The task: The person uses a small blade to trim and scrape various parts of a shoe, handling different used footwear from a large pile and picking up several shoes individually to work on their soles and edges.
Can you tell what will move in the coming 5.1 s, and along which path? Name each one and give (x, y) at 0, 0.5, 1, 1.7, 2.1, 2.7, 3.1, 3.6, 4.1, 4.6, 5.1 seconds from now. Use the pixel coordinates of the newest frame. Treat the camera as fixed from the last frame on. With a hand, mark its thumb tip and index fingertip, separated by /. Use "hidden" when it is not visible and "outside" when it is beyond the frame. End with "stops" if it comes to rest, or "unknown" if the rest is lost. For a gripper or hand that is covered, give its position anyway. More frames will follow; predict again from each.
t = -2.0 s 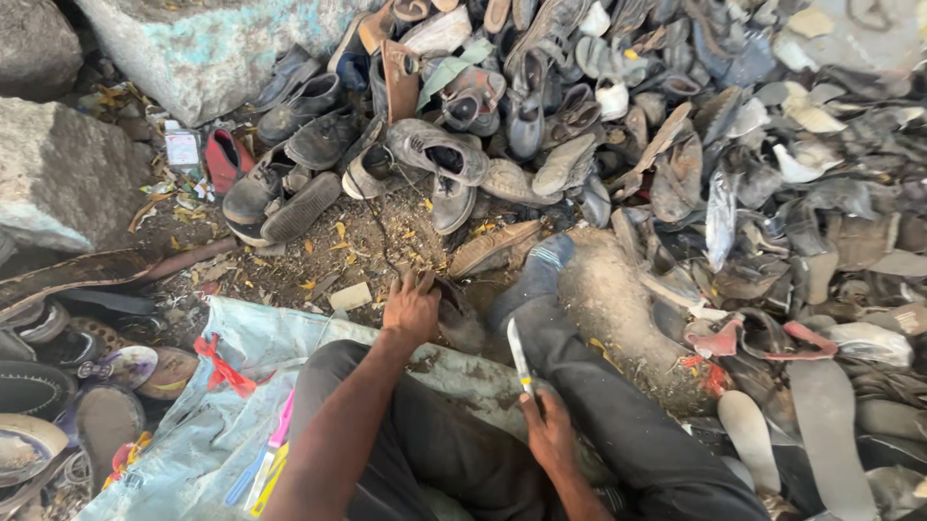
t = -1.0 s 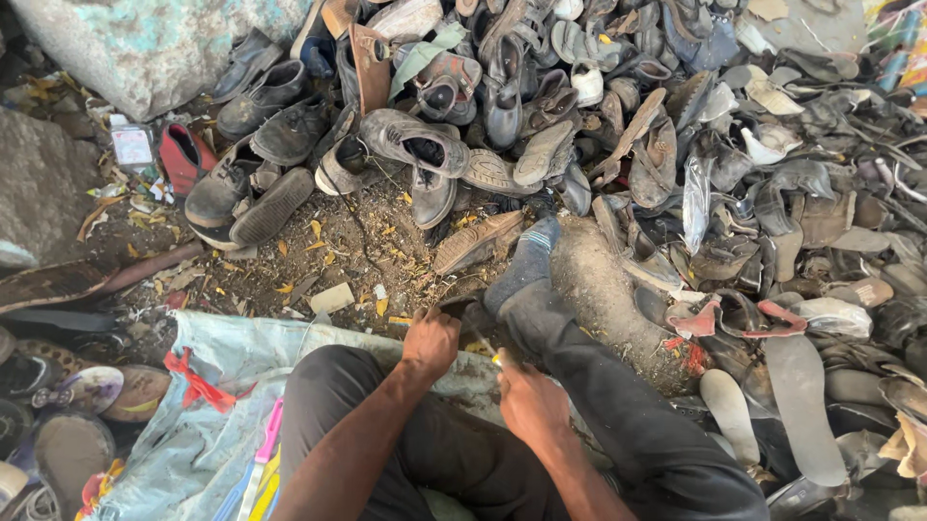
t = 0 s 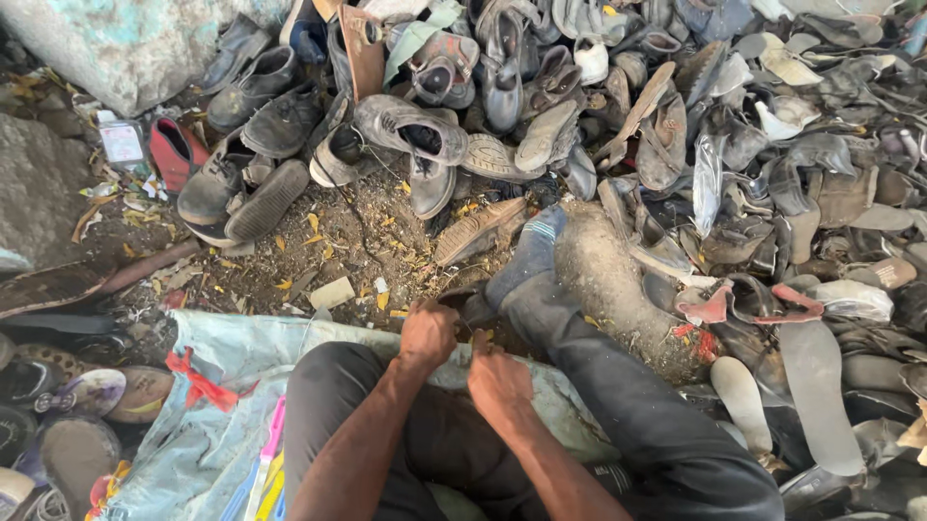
knife with yellow and black handle: (475, 336) (474, 339) (479, 345) (469, 380) (475, 354) (484, 412) (509, 422) (513, 415) (527, 421) (541, 427) (548, 426)
dark worn leather shoe: (461, 308) (461, 310) (466, 310) (470, 314) (476, 315) (484, 335) (509, 348) (523, 358) (528, 354) (519, 354) (517, 363)
left hand: (450, 327)/(452, 325) (457, 320)/(456, 314) (460, 316)/(457, 312) (467, 323)/(466, 316) (478, 331)/(476, 323) (503, 352)/(500, 347) (525, 368)/(521, 363) (534, 365)/(529, 361) (540, 360)/(538, 353) (508, 380)/(517, 370) (507, 372)/(513, 348)
right hand: (483, 372)/(486, 336) (485, 379)/(487, 338) (478, 359)/(476, 354) (473, 400)/(467, 390) (472, 378)/(466, 375) (479, 429)/(484, 415) (496, 446)/(513, 421) (499, 428)/(514, 408) (495, 411)/(515, 393) (533, 449)/(544, 427) (544, 437)/(546, 411)

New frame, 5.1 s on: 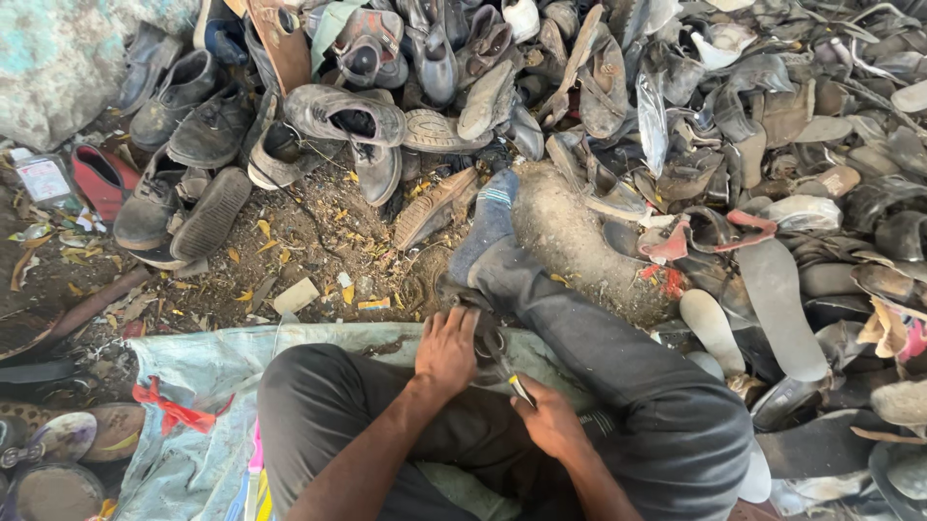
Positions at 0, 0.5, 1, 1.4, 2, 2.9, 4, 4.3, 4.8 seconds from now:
knife with yellow and black handle: (516, 384) (532, 364) (542, 373) (533, 340) (522, 343) (503, 346) (486, 334) (473, 343) (458, 343)
dark worn leather shoe: (479, 330) (483, 330) (477, 316) (483, 318) (450, 296) (456, 294) (457, 292) (452, 285) (446, 275)
grey-brown insole: hidden hidden (710, 243) (643, 288) stops
left hand: (468, 340)/(471, 316) (478, 339)/(482, 326) (619, 303)/(642, 265) (471, 346)/(481, 331) (468, 309)/(471, 307) (474, 302)/(474, 293) (469, 293)/(465, 288) (464, 289)/(456, 285) (459, 287)/(450, 280)
right hand: (513, 395)/(512, 370) (533, 397)/(531, 379) (530, 372)/(527, 367) (530, 375)/(530, 352) (520, 382)/(519, 369) (502, 366)/(506, 347) (481, 342)/(484, 334) (469, 349)/(474, 333) (459, 362)/(460, 357)

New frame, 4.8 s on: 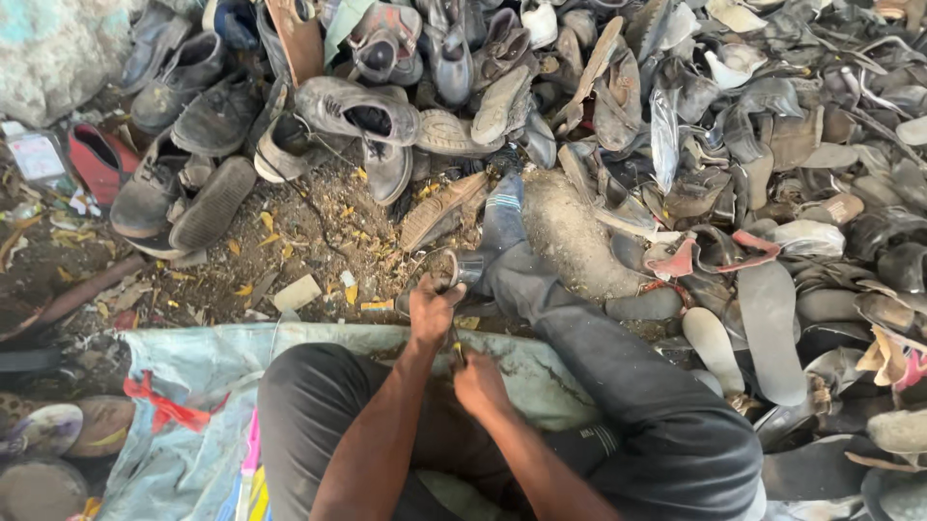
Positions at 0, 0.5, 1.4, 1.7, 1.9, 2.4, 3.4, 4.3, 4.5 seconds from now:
knife with yellow and black handle: (458, 346) (466, 350) (484, 341) (478, 348) (475, 365) (466, 370) (445, 399) (481, 315) (472, 302)
dark worn leather shoe: (449, 278) (456, 288) (461, 289) (458, 288) (459, 289) (464, 296) (470, 313) (447, 298) (447, 290)
left hand: (462, 291)/(453, 284) (459, 313)/(464, 297) (482, 312)/(471, 308) (477, 309)/(468, 311) (474, 306)/(467, 312) (469, 300)/(460, 305) (448, 288)/(452, 287) (447, 306)/(415, 299) (445, 306)/(424, 299)
right hand: (457, 365)/(459, 360) (464, 360)/(465, 341) (486, 351)/(483, 346) (478, 369)/(478, 363) (473, 375)/(474, 372) (457, 384)/(461, 383) (439, 388)/(434, 389) (481, 323)/(485, 316) (475, 311)/(479, 315)

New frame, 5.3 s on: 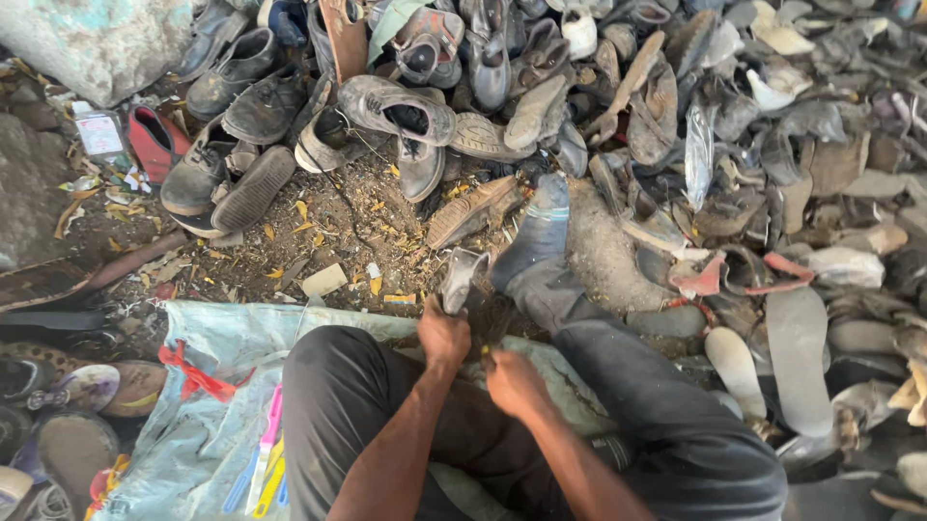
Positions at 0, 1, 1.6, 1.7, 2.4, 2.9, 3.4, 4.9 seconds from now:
knife with yellow and black handle: (487, 352) (533, 383) (486, 363) (482, 367) (523, 394) (547, 355) (525, 356) (513, 349)
dark worn leather shoe: (475, 297) (351, 272) (481, 293) (476, 295) (487, 333) (490, 332) (125, 332) hidden
tan brown worn shoe: (472, 211) (472, 211) (472, 211) (472, 211) (472, 211) (472, 211) (472, 211) (430, 302)
left hand: (460, 309)/(444, 303) (377, 285)/(347, 276) (483, 320)/(445, 283) (466, 322)/(439, 284) (615, 337)/(611, 295) (476, 320)/(471, 328) (186, 431)/(176, 405) (398, 307)/(392, 297)
right hand: (484, 359)/(487, 362) (537, 403)/(541, 385) (491, 382)/(492, 357) (487, 390)/(487, 361) (525, 413)/(530, 396) (547, 384)/(554, 368) (525, 382)/(530, 363) (512, 380)/(518, 361)

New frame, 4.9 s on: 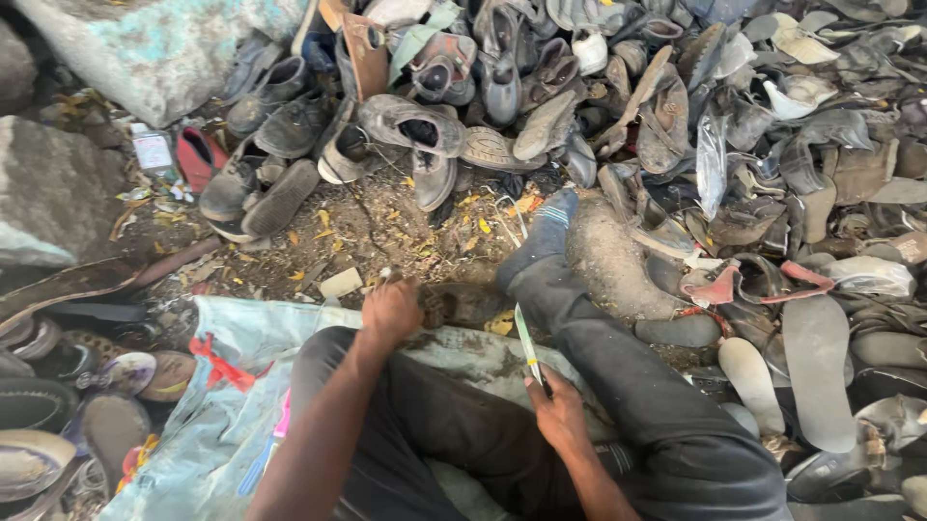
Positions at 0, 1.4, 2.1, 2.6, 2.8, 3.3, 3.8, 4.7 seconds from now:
knife with yellow and black handle: (529, 352) (502, 333) (497, 325) (490, 317) (481, 337) (472, 322) (457, 355) (493, 352)
tan brown worn shoe: (452, 302) (467, 292) (464, 294) (469, 288) (469, 290) (466, 290) (469, 295) (489, 307)
left hand: (421, 305)/(417, 296) (477, 296)/(453, 273) (474, 293)/(447, 267) (474, 290)/(449, 270) (474, 289)/(446, 263) (472, 287)/(440, 266) (468, 285)/(442, 272) (499, 285)/(468, 266)
right hand: (526, 381)/(534, 364) (506, 360)/(515, 345) (498, 350)/(502, 341) (495, 346)/(487, 353) (489, 351)/(485, 365) (476, 344)/(475, 356) (457, 354)/(449, 357) (500, 357)/(492, 361)

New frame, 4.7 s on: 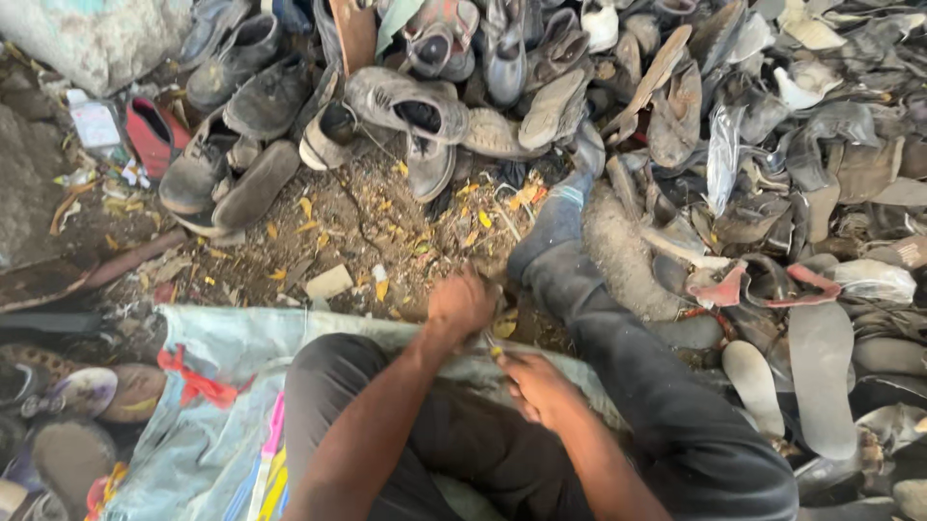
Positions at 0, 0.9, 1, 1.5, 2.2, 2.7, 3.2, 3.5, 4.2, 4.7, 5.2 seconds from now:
knife with yellow and black handle: (495, 350) (505, 379) (502, 372) (494, 373) (474, 405) (480, 391) (494, 401) (498, 394) (543, 358) (509, 297) (504, 291)
tan brown worn shoe: (485, 301) (498, 311) (502, 306) (501, 304) (499, 307) (498, 324) (505, 323) (509, 311) (497, 329) (494, 342) (488, 338)
left hand: (497, 279)/(463, 260) (516, 332)/(487, 275) (511, 331)/(488, 285) (503, 320)/(489, 286) (500, 312)/(481, 294) (483, 304)/(480, 300) (510, 308)/(493, 291) (493, 363)/(510, 344) (491, 383)/(481, 342) (494, 383)/(486, 338) (499, 385)/(482, 347)
right hand: (503, 355)/(494, 359) (505, 392)/(502, 401) (505, 389)/(503, 399) (493, 388)/(490, 400) (470, 412)/(467, 424) (471, 401)/(465, 409) (484, 405)/(479, 408) (489, 409)/(486, 415) (530, 390)/(536, 393) (505, 327)/(503, 337) (500, 324)/(508, 329)

